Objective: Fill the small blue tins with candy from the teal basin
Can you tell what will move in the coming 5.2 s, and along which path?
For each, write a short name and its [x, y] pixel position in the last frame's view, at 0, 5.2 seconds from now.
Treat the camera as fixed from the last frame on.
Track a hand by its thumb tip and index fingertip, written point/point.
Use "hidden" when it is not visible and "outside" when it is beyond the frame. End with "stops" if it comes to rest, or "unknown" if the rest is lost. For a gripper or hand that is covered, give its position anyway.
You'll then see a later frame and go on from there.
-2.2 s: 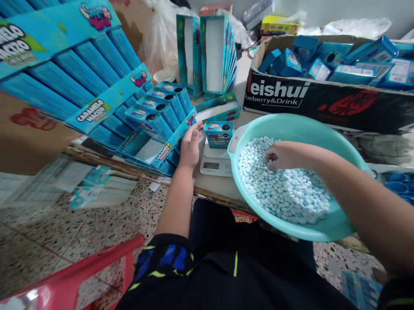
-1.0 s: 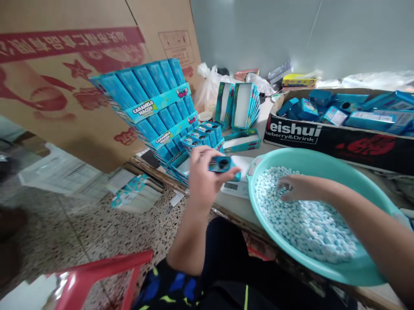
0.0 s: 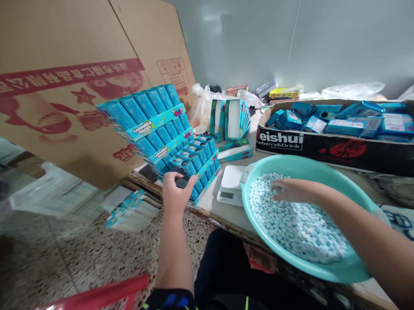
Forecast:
small blue candy tin: [182, 182] [181, 163]
left hand: [193, 175]/[182, 175] [276, 191]/[266, 172]

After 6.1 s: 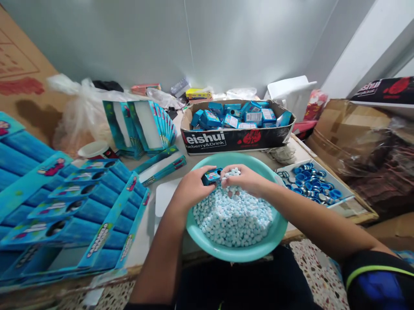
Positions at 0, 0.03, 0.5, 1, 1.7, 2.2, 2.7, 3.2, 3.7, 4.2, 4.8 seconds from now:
small blue candy tin: [212, 177] [212, 178] [219, 185] [218, 186] [217, 186] [216, 184] [215, 180] [214, 179] [215, 178] [214, 176] [212, 171]
handful of pale blue candies: [232, 175] [232, 175] [235, 159] [227, 174] [230, 178] [229, 178] hidden hidden hidden hidden hidden
left hand: [215, 185]/[218, 168] [216, 185]/[218, 169] [219, 195]/[225, 179] [218, 194]/[224, 177] [222, 195]/[222, 176] [221, 191]/[221, 181] [218, 182]/[216, 170] [215, 181]/[215, 173] [216, 183]/[215, 175] [218, 182]/[214, 163] [216, 176]/[211, 163]
right hand: [221, 184]/[223, 179] [221, 183]/[223, 179] [224, 155]/[229, 153] [225, 161]/[229, 166] [220, 161]/[226, 175] [222, 159]/[228, 179] [221, 158]/[218, 164] [221, 165]/[220, 172] [222, 169]/[224, 175] [220, 169]/[222, 163] [229, 190]/[235, 184]

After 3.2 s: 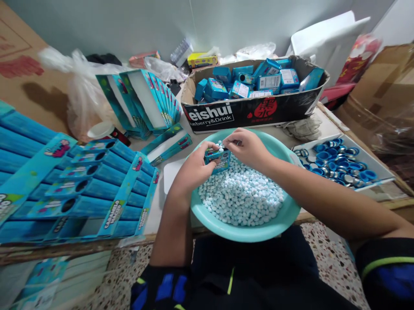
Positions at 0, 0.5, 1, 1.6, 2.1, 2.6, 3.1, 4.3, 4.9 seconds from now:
small blue candy tin: [217, 158] [218, 158] [217, 156] [214, 150] [218, 151] [219, 155] [221, 165] [217, 155] [219, 156]
handful of pale blue candies: hidden hidden hidden hidden hidden [238, 161] [232, 150] hidden hidden
left hand: [218, 161]/[218, 152] [220, 163]/[218, 154] [222, 161]/[217, 141] [219, 155]/[213, 141] [222, 160]/[218, 146] [221, 162]/[220, 148] [229, 172]/[230, 158] [224, 163]/[220, 148] [225, 165]/[221, 150]
right hand: [224, 143]/[223, 150] [226, 148]/[228, 154] [224, 147]/[226, 141] [233, 171]/[242, 163] [228, 203]/[229, 190] [220, 170]/[226, 163] [223, 136]/[233, 136] [228, 151]/[224, 152] [229, 153]/[220, 137]

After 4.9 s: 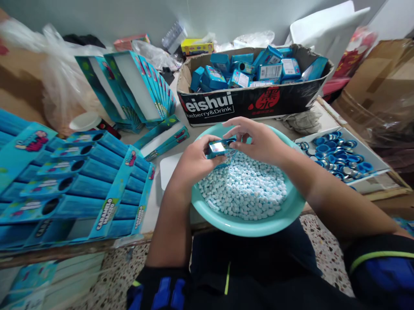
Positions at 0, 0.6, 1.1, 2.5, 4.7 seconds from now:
small blue candy tin: [221, 149] [217, 144] [207, 139] [225, 158] [218, 146]
left hand: [227, 158]/[222, 143] [220, 151]/[215, 136] [210, 139]/[195, 125] [233, 168]/[235, 146] [225, 153]/[219, 133]
right hand: [231, 145]/[222, 128] [233, 139]/[221, 123] [222, 201]/[215, 174] [218, 133]/[227, 129] [236, 149]/[241, 149]

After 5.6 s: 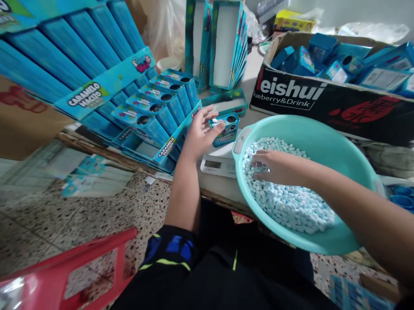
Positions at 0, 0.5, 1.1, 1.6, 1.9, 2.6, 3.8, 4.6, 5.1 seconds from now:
small blue candy tin: [224, 130] [223, 129] [223, 129] [223, 129] [225, 128] [226, 122] [224, 122] stops
left hand: [224, 124]/[215, 107] [197, 161]/[206, 152] [201, 120]/[199, 112] [216, 117]/[213, 121] [222, 119]/[221, 122] [231, 110]/[237, 110] [225, 112]/[233, 113] [217, 91]/[222, 78] [207, 75]/[207, 60]
right hand: [254, 176]/[253, 170] [261, 176]/[256, 175] [261, 178]/[259, 171] [259, 182]/[261, 172] [260, 181]/[259, 172] [260, 181]/[258, 171] [259, 178]/[258, 172] [265, 187]/[260, 174] [270, 176]/[271, 178]

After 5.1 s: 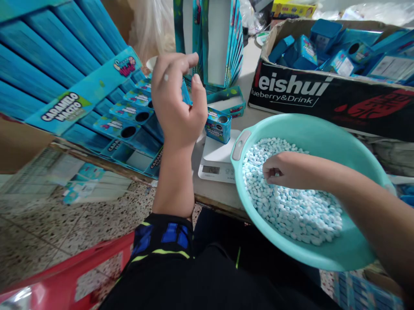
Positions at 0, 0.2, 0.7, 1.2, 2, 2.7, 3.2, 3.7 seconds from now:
small blue candy tin: [218, 126] [218, 126] [218, 126] [218, 126] [218, 126] [218, 125] [299, 125] [281, 143]
left hand: [199, 79]/[197, 62] [199, 80]/[196, 60] [200, 74]/[190, 49] [196, 79]/[189, 46] [198, 86]/[206, 64] [213, 134]/[213, 119] [301, 136]/[295, 111] [282, 152]/[281, 136]
right hand: [272, 181]/[273, 184] [271, 176]/[272, 181] [269, 156]/[269, 162] [230, 115]/[229, 124] unknown

